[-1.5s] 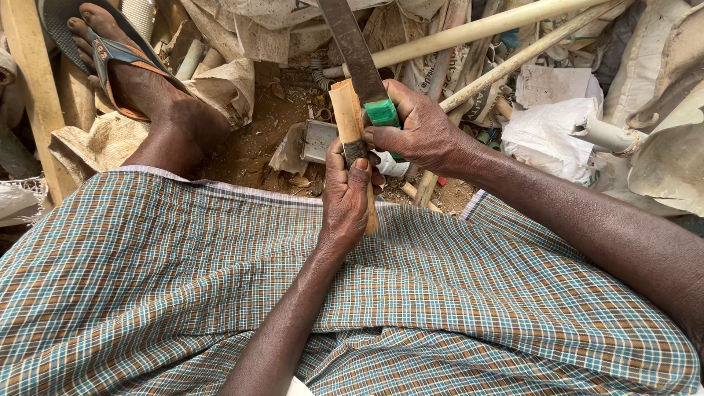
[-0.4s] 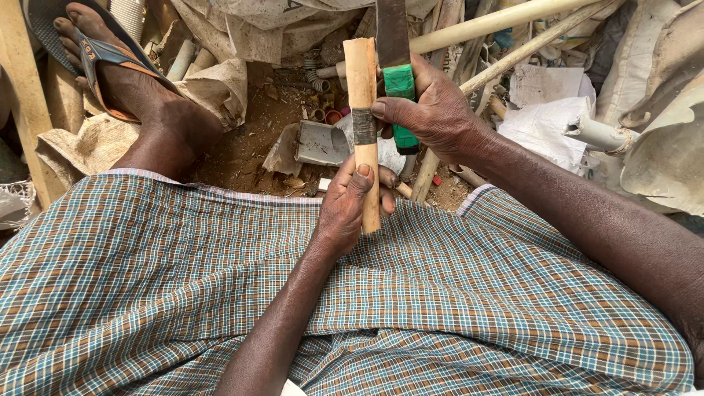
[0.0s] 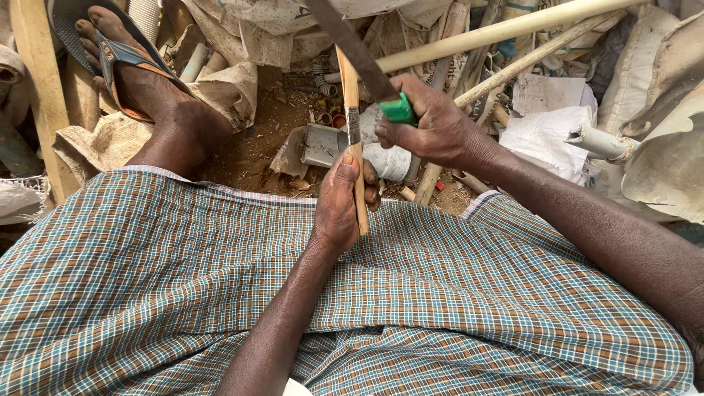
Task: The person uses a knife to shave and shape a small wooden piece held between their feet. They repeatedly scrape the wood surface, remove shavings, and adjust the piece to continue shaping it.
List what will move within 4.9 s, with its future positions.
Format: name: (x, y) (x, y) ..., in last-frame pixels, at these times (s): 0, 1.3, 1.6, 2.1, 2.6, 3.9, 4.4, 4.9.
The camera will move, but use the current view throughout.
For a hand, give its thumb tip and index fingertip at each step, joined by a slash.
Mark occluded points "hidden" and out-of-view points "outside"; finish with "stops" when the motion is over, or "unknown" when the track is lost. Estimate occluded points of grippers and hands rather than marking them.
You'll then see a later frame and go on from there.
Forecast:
wooden-looking stick with dark band: (354, 130) (337, 133) (337, 130) (362, 165) (326, 135) (331, 144) (312, 139) (315, 143)
green-handled knife: (366, 68) (321, 158) (327, 153) (390, 99) (313, 153) (347, 149) (317, 158) (324, 159)
left hand: (345, 156)/(368, 165) (312, 163)/(353, 179) (316, 159)/(350, 185) (339, 168)/(367, 197) (287, 161)/(337, 179) (322, 163)/(338, 189) (289, 162)/(331, 176) (284, 166)/(329, 181)
right hand: (378, 128)/(383, 105) (378, 161)/(362, 139) (378, 141)/(369, 132) (445, 68)/(434, 61) (373, 176)/(364, 160) (379, 127)/(375, 126) (373, 179)/(358, 156) (372, 157)/(356, 145)

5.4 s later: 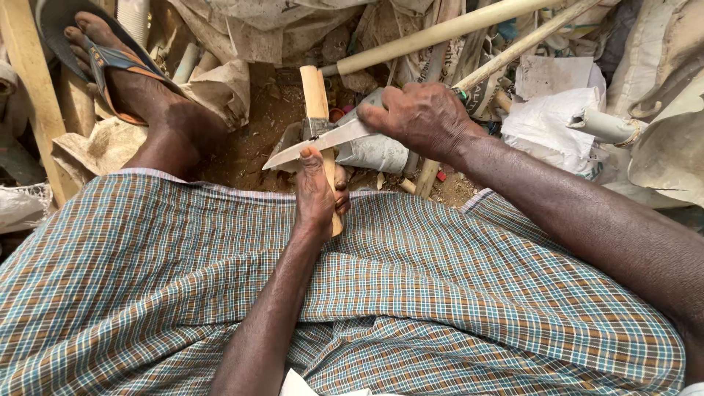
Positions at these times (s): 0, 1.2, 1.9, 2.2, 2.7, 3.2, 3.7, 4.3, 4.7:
wooden-looking stick with dark band: (320, 132) (318, 145) (334, 146) (326, 156) (322, 147) (318, 152) (332, 162) (334, 161) (345, 170)
green-handled knife: (341, 134) (314, 153) (406, 108) (353, 116) (302, 161) (345, 117) (350, 146) (318, 178) (386, 103)
left hand: (302, 156)/(336, 187) (300, 163)/(334, 196) (334, 169)/(347, 187) (323, 170)/(336, 189) (330, 174)/(340, 202) (329, 178)/(338, 188) (331, 173)/(342, 188) (337, 188)/(344, 223) (341, 192)/(350, 209)
right hand: (381, 116)/(373, 113) (351, 167)/(353, 139) (405, 122)/(404, 111) (394, 135)/(388, 106) (348, 170)/(358, 153) (386, 123)/(393, 133) (399, 157)/(394, 142) (356, 189)/(359, 167) (409, 124)/(412, 102)

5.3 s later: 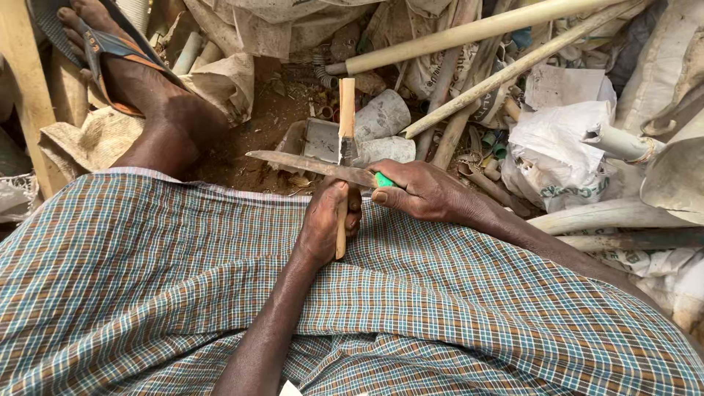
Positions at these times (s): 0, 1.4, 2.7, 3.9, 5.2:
wooden-looking stick with dark band: (347, 152) (349, 159) (370, 159) (290, 95) (320, 142)
green-handled knife: (336, 171) (367, 133) (422, 104) (411, 145) (465, 121)
broken grey pipe fitting: (366, 139) (366, 139) (366, 139) (366, 139) (430, 127)
left hand: (338, 185)/(352, 193) (343, 184)/(354, 202) (367, 172)/(371, 163) (300, 128)/(304, 137) (323, 167)/(323, 179)
right hand: (379, 194)/(370, 174) (397, 166)/(394, 158) (435, 131)/(425, 115) (400, 182)/(406, 166) (450, 161)/(447, 149)

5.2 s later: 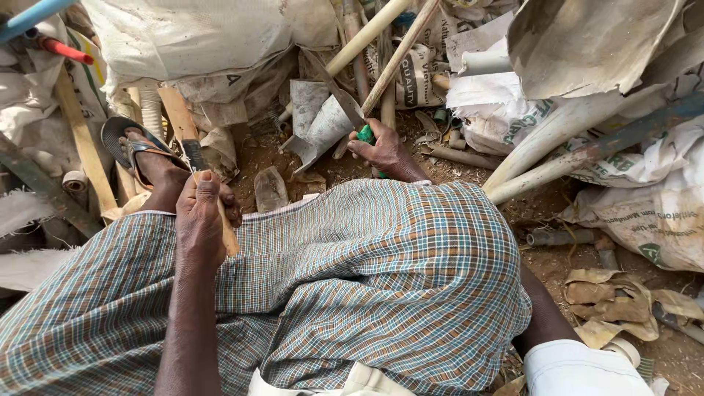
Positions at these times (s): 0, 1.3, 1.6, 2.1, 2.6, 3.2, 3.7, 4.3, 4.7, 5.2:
wooden-looking stick with dark band: (195, 157) (294, 176) (224, 128) (243, 172) (256, 167) (238, 165) (236, 174) (227, 171) (220, 172) (221, 179)
green-handled knife: (347, 107) (519, 72) (367, 61) (295, 168) (268, 147) (238, 173) (239, 115) (232, 186) (229, 187) (239, 197)
left hand: (201, 171)/(215, 181) (297, 198)/(308, 194) (230, 150)/(224, 135) (240, 192)/(263, 202) (248, 179)/(274, 191) (237, 189)/(263, 194) (225, 184)/(257, 193) (218, 191)/(258, 193) (210, 195)/(260, 195) (208, 202)/(255, 201)
right hand: (347, 140)/(352, 133) (467, 129)/(475, 109) (383, 115)/(384, 95) (326, 206)/(328, 191) (301, 167)/(306, 151) (270, 184)/(265, 159) (257, 128)/(274, 121) (265, 184)/(270, 172) (258, 193)/(261, 178) (267, 196)/(261, 173)

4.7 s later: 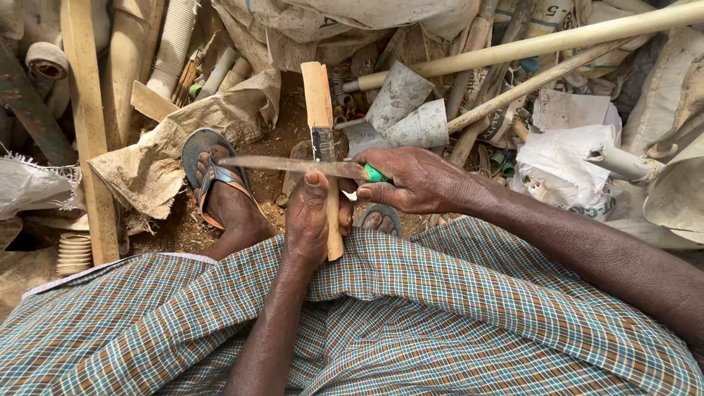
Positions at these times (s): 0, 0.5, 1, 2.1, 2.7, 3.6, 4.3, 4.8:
wooden-looking stick with dark band: (323, 146) (318, 155) (348, 174) (336, 161) (276, 116) (334, 198) (317, 162) (323, 163)
green-handled knife: (321, 167) (318, 178) (360, 86) (336, 138) (343, 116) (369, 130) (331, 184) (328, 189)
left hand: (313, 177)/(351, 189) (303, 182)/(338, 192) (335, 192)/(355, 204) (336, 183)/(338, 165) (288, 138)/(301, 117) (330, 219)/(323, 209) (312, 189)/(323, 178) (315, 196)/(332, 176)
right hand: (365, 195)/(359, 169) (358, 194)/(355, 161) (374, 126)/(389, 108) (369, 172)/(363, 155) (363, 172)/(361, 153) (402, 163)/(400, 128) (372, 208)/(365, 175) (366, 212)/(362, 181)

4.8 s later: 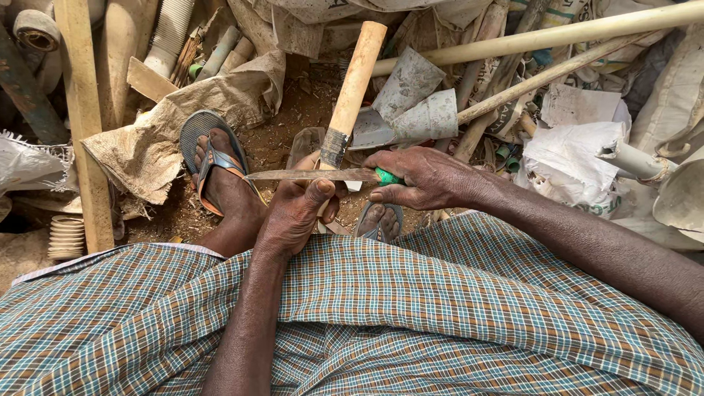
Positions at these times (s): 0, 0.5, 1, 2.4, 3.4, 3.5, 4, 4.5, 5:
wooden-looking stick with dark band: (333, 147) (335, 149) (327, 143) (332, 155) (331, 175) (326, 178) (283, 157) (257, 119) (271, 134)
green-handled knife: (336, 175) (340, 174) (339, 167) (342, 177) (350, 189) (345, 191) (344, 133) (278, 131) (285, 151)
left hand: (326, 181)/(340, 162) (322, 178)/(343, 173) (326, 176)/(339, 178) (327, 180)/(339, 187) (325, 190)/(325, 215) (319, 197)/(322, 216) (240, 158)/(257, 167) (240, 111)/(241, 110) (239, 113)/(239, 125)
right hand: (374, 200)/(370, 169) (376, 197)/(372, 167) (380, 172)/(374, 147) (376, 198)/(371, 167) (377, 208)/(373, 183) (376, 216)/(371, 194) (378, 161)/(371, 136) (282, 152)/(294, 135) (282, 175)/(290, 155)

